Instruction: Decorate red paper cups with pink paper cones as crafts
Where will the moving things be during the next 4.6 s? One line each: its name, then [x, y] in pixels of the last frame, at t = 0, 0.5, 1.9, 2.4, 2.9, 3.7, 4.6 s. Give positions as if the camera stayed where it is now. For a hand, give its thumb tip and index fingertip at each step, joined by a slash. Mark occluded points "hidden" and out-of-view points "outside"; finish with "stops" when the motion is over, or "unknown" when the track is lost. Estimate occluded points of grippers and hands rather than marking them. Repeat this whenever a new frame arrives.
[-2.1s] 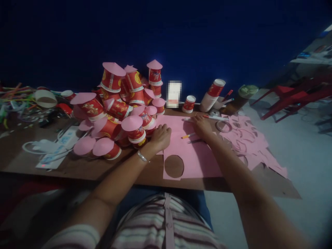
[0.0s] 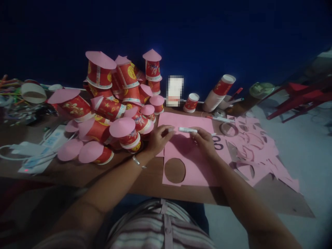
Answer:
white glue tube: [188, 130] [192, 128] [184, 138] [193, 127] stops
white pen with orange end: [193, 140] [193, 140] [193, 140] [193, 140] [193, 140] hidden [208, 132]
black-handled scissors: [216, 142] [216, 142] [216, 142] [216, 142] [216, 142] hidden [205, 140]
left hand: [175, 132]/[174, 129] [176, 132]/[178, 131] [182, 139]/[183, 134] [173, 139]/[173, 131] [173, 138]/[172, 131] [173, 138]/[172, 135] [167, 144]/[171, 132]
right hand: [192, 132]/[189, 130] [196, 129]/[193, 127] [184, 137]/[182, 137] [196, 131]/[193, 129] [204, 141]/[195, 136] unknown

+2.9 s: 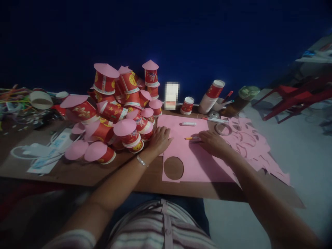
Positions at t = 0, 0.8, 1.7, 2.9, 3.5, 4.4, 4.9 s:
white pen with orange end: [194, 138] hidden [203, 131] stops
orange pen cap: [188, 138] hidden [188, 137] hidden hidden [194, 142] [194, 142]
black-handled scissors: [198, 141] hidden [199, 137] [211, 140] stops
left hand: [171, 139]/[170, 132] [170, 138]/[170, 135] [166, 143]/[169, 132] [169, 137]/[168, 135] [167, 136]/[167, 127] [168, 139]/[169, 131] [166, 136]/[169, 132]

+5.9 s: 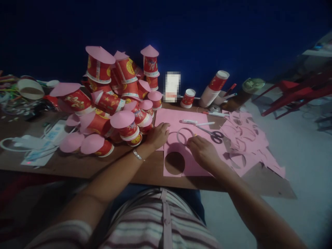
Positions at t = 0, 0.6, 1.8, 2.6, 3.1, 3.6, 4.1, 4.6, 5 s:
tape roll ring: [185, 137] [174, 139] stops
left hand: [167, 130]/[170, 126] [166, 126]/[171, 123] [173, 148]/[178, 132] [167, 137]/[176, 122] [172, 147]/[177, 130] [172, 148]/[176, 131] [171, 148]/[176, 131] [172, 148]/[177, 135] [172, 148]/[177, 136]
right hand: [188, 145]/[187, 146] [177, 147]/[176, 147] [198, 140]/[197, 142] [198, 140]/[196, 140] [198, 140]/[196, 140] [199, 140]/[196, 140] [203, 139]/[201, 140] [207, 130]/[207, 130] [204, 132]/[203, 131]

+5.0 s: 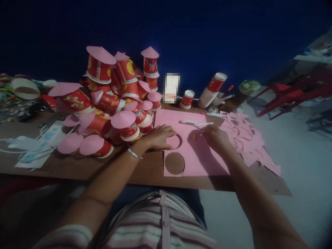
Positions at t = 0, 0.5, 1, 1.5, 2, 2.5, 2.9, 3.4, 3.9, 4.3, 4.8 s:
white pen with orange end: [204, 124] [204, 124] [204, 124] [204, 124] [201, 124] [204, 122] [196, 126] [185, 126] [183, 126] [182, 125] [188, 129]
right hand: [203, 132]/[202, 131] [202, 136]/[199, 136] [201, 135]/[200, 136] [205, 134]/[204, 134] [204, 128]/[201, 127] [209, 126]/[207, 123] [197, 125]/[197, 126] [186, 123]/[186, 124] [183, 122]/[183, 125] [179, 123]/[180, 125] [188, 126]/[188, 130]

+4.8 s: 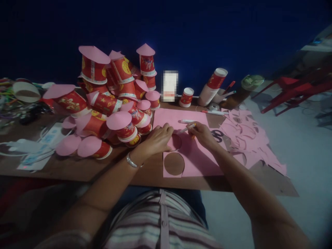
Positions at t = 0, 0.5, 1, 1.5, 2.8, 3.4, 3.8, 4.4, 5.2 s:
white pen with orange end: [187, 129] [188, 145] [181, 158] [172, 159] [180, 159] [186, 128] [176, 128] [175, 126] [164, 127]
left hand: [169, 149]/[170, 136] [169, 148]/[170, 136] [170, 148]/[170, 137] [170, 148]/[170, 137] [171, 148]/[170, 136] [167, 144]/[172, 135] [168, 145]/[171, 136] [171, 131]/[178, 132] [166, 128]/[166, 128]
right hand: [186, 125]/[187, 129] [191, 148]/[188, 146] [186, 166]/[178, 162] [176, 169]/[169, 163] [185, 165]/[179, 162] [177, 149]/[179, 131] [176, 146]/[172, 134] [178, 147]/[172, 135] [175, 146]/[174, 128]

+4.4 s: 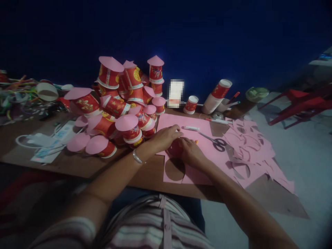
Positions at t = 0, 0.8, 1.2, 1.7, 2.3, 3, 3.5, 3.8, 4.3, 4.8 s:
white pen with orange end: [178, 131] [168, 131] [165, 132] [165, 134] [164, 136] [160, 141] [159, 152] [161, 160] [166, 162] [155, 154]
left hand: [175, 136]/[181, 137] [170, 133]/[169, 132] [167, 133]/[165, 132] [168, 135]/[165, 134] [166, 137]/[164, 135] [161, 142]/[159, 140] [160, 153]/[160, 152] [162, 160]/[163, 160] [164, 164]/[167, 162] [157, 155]/[155, 154]
right hand: [180, 152]/[175, 140] [177, 152]/[177, 134] [174, 154]/[177, 134] [174, 154]/[176, 135] [175, 154]/[175, 138] stops

